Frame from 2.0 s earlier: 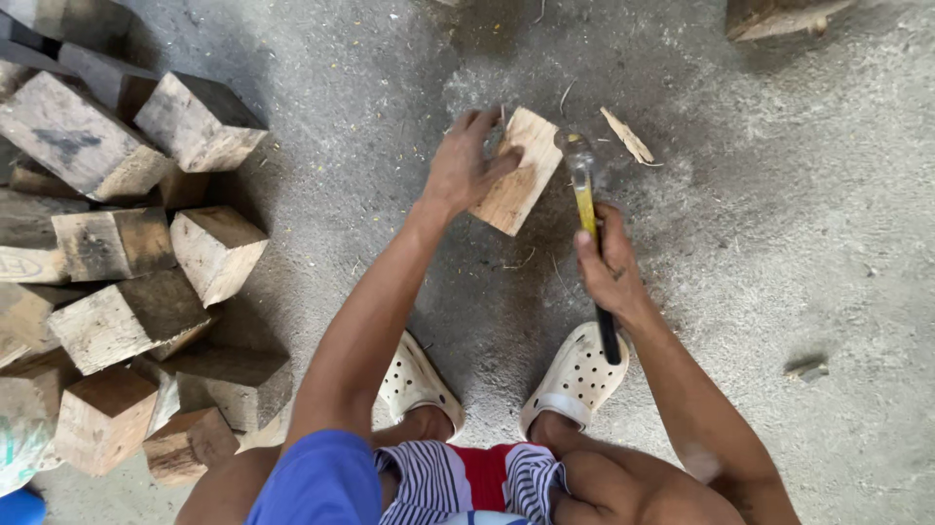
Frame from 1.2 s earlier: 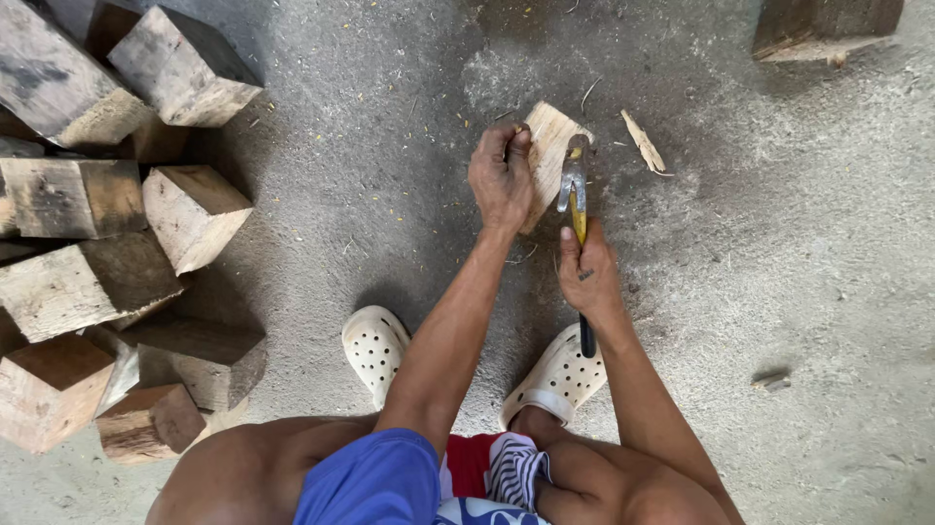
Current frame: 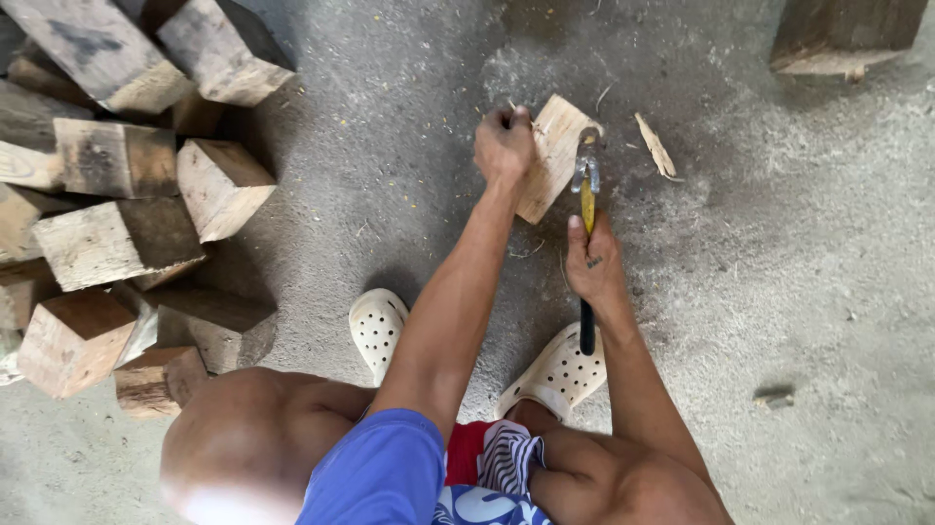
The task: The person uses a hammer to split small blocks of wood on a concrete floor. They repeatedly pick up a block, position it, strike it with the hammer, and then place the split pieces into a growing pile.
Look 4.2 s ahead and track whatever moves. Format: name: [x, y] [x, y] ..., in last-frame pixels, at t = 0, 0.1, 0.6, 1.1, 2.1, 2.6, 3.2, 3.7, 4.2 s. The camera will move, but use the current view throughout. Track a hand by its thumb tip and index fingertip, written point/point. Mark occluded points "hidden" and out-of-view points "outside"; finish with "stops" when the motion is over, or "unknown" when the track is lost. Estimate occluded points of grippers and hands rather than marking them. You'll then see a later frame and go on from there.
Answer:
claw hammer with yellow and black handle: [587, 219] [589, 217] [582, 219] [595, 221] [683, 131] [640, 206] [610, 192] [650, 214] [624, 330]
pale rectangular wood block: [552, 157] [552, 157] [552, 157] [552, 157] [552, 151] [553, 159] [552, 164] [551, 153] [574, 217]
small thin wood splinter: [513, 106] [514, 104] [515, 105] [414, 26] stops
left hand: [520, 109]/[516, 116] [523, 109]/[517, 113] [523, 109]/[526, 114] [498, 87]/[427, 39] [548, 218]/[497, 163] [542, 217]/[502, 158] [536, 212]/[505, 155] [535, 215]/[497, 153] [529, 253]/[547, 239]
right hand: [574, 217]/[578, 227] [575, 216]/[580, 224] [574, 215]/[579, 219] [583, 220]/[588, 219] [618, 170]/[624, 166] [643, 208]/[620, 205] [593, 207]/[600, 208] [619, 226]/[621, 236] [606, 329]/[609, 329]

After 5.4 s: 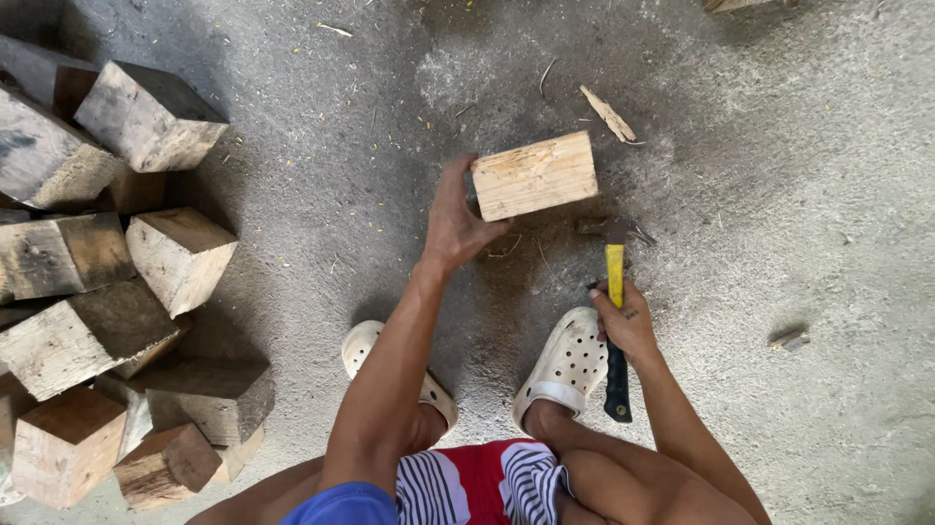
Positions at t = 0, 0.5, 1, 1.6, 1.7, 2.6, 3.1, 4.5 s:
claw hammer with yellow and black handle: [615, 289] [618, 290] [709, 215] [685, 211] [758, 201] [712, 266] [750, 220] [741, 191]
pale rectangular wood block: [535, 176] [524, 156] [535, 155] [546, 148] [545, 153] [561, 155] [581, 152] [567, 162]
left hand: [513, 220]/[471, 150] [520, 229]/[453, 141] [524, 225]/[476, 147] [532, 227]/[482, 146] [533, 226]/[482, 146] [537, 224]/[497, 142] [550, 227]/[490, 130] [542, 226]/[507, 141]
right hand: [593, 295]/[598, 292] [607, 309]/[604, 277] [666, 257]/[661, 249] [668, 247]/[658, 257] [694, 240]/[680, 248] [648, 262]/[648, 267] [703, 254]/[694, 251] [680, 215]/[672, 222]

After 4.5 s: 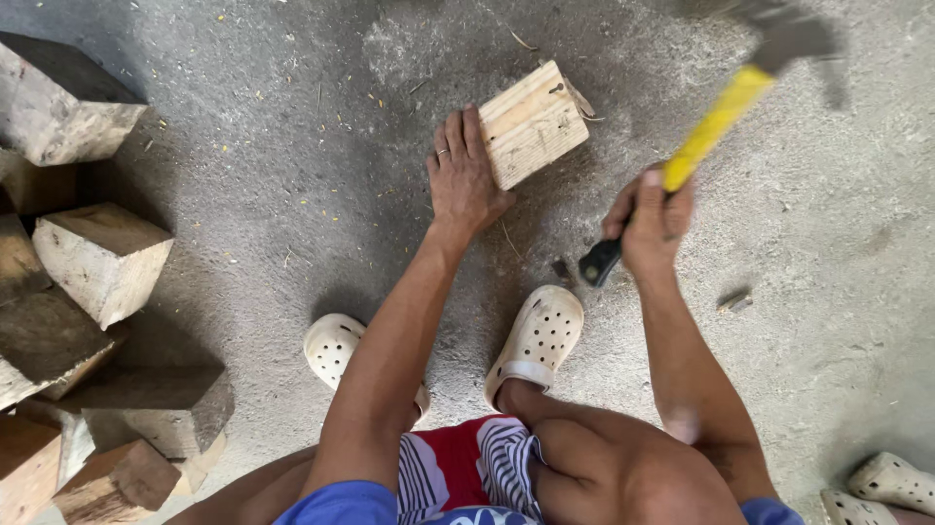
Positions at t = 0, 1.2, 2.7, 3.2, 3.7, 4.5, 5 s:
claw hammer with yellow and black handle: [701, 143] [667, 145] [590, 161] [864, 206] [637, 162] [722, 230] [865, 291]
pale rectangular wood block: [529, 125] [522, 111] [526, 111] [529, 112] [532, 109] [534, 111] [540, 99]
left hand: [507, 195]/[466, 106] [513, 190]/[454, 107] [503, 183]/[466, 93] [506, 184]/[467, 94] [504, 178]/[470, 89] [501, 180]/[472, 85] [507, 175]/[478, 79]
right hand: [644, 171]/[637, 179] [639, 174]/[632, 181] [577, 186]/[582, 191] [716, 198]/[715, 199] [600, 198]/[603, 202] [600, 191]/[604, 198] [864, 298]/[835, 268]

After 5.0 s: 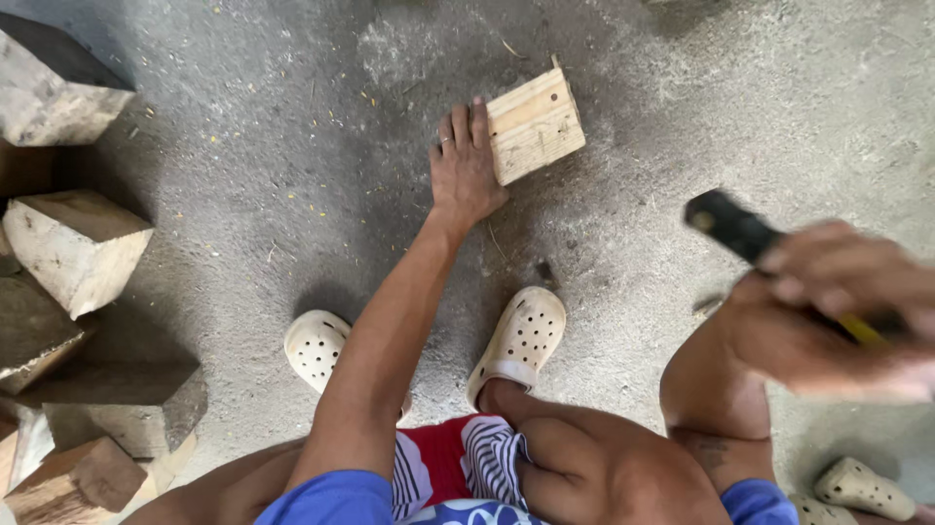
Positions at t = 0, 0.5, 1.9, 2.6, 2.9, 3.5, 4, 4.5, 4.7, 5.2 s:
claw hammer with yellow and black handle: [833, 299] [612, 188] [554, 195] [558, 187] [585, 203] [559, 191] [551, 214] [538, 282] stops
pale rectangular wood block: [530, 125] [524, 124] [498, 142] [502, 137] [492, 146] [484, 143] [487, 156] [482, 139] [479, 142] [437, 171]
left hand: [497, 196]/[472, 105] [492, 199]/[465, 110] [475, 211]/[448, 126] [474, 208]/[453, 123] [466, 210]/[440, 124] [451, 216]/[450, 116] [451, 207]/[454, 108] [471, 205]/[442, 104] [466, 202]/[437, 109] [450, 214]/[401, 138]
right hand: [832, 304]/[805, 279] [576, 219]/[581, 229] [539, 218]/[547, 220] [529, 226]/[537, 235] [554, 226]/[556, 229] [552, 220]/[547, 227] [538, 224]/[535, 233] [520, 302]/[525, 310] stops

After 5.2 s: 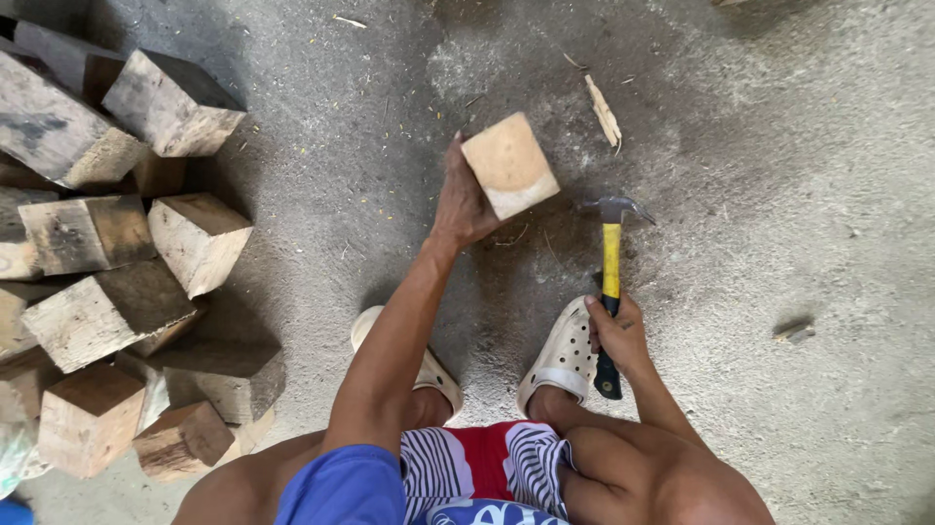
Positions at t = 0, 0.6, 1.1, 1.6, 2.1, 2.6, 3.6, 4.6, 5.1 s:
claw hammer with yellow and black handle: [611, 277] [614, 279] [621, 276] [609, 279] [604, 282] [625, 248] [621, 255] [588, 242] outside
pale rectangular wood block: [508, 166] [509, 164] [507, 158] [516, 147] [503, 153] [275, 180] hidden [2, 247] [2, 247]
left hand: [520, 209]/[476, 135] [506, 227]/[432, 163] [501, 225]/[433, 160] [521, 207]/[461, 119] [514, 210]/[451, 116] [351, 206]/[301, 74] unknown
right hand: [588, 299]/[595, 304] [593, 298]/[598, 305] [595, 297]/[599, 300] [589, 299]/[592, 303] [583, 298]/[588, 304] [600, 269]/[607, 279] [600, 275]/[605, 285] [585, 301]/[597, 270] outside

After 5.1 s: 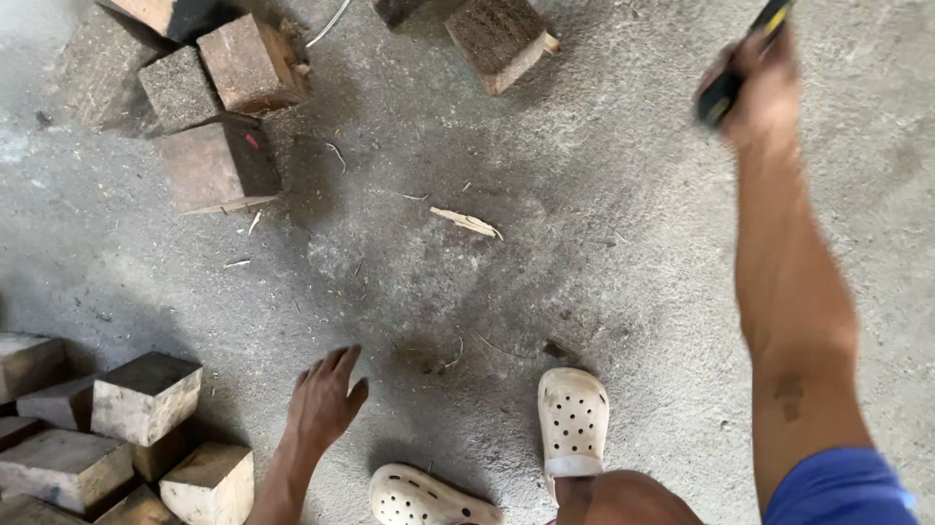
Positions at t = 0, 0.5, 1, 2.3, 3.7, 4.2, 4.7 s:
claw hammer with yellow and black handle: [771, 17] [589, 54] [517, 295] [559, 151] [431, 154] [340, 128] [234, 97]
dark brown rough wood block: [501, 41] [475, 93] [432, 299] [373, 362] [361, 349] stops
brown wood block with pale patch: hidden hidden hidden [459, 110] [444, 263] stops
pale orange wood block: [158, 13] [158, 13] [158, 13] [158, 13] [158, 13] [158, 13] [224, 66]
left hand: [365, 382]/[356, 343] [383, 395]/[381, 361] [430, 348]/[396, 283] [469, 357]/[426, 283] [460, 348]/[419, 284] [468, 348]/[428, 279] [464, 341]/[420, 271]
right hand: [748, 48]/[768, 26] [603, 132]/[618, 69] [529, 360]/[542, 304] [563, 184]/[559, 145] [503, 175]/[481, 132] outside [334, 107]/[278, 86]

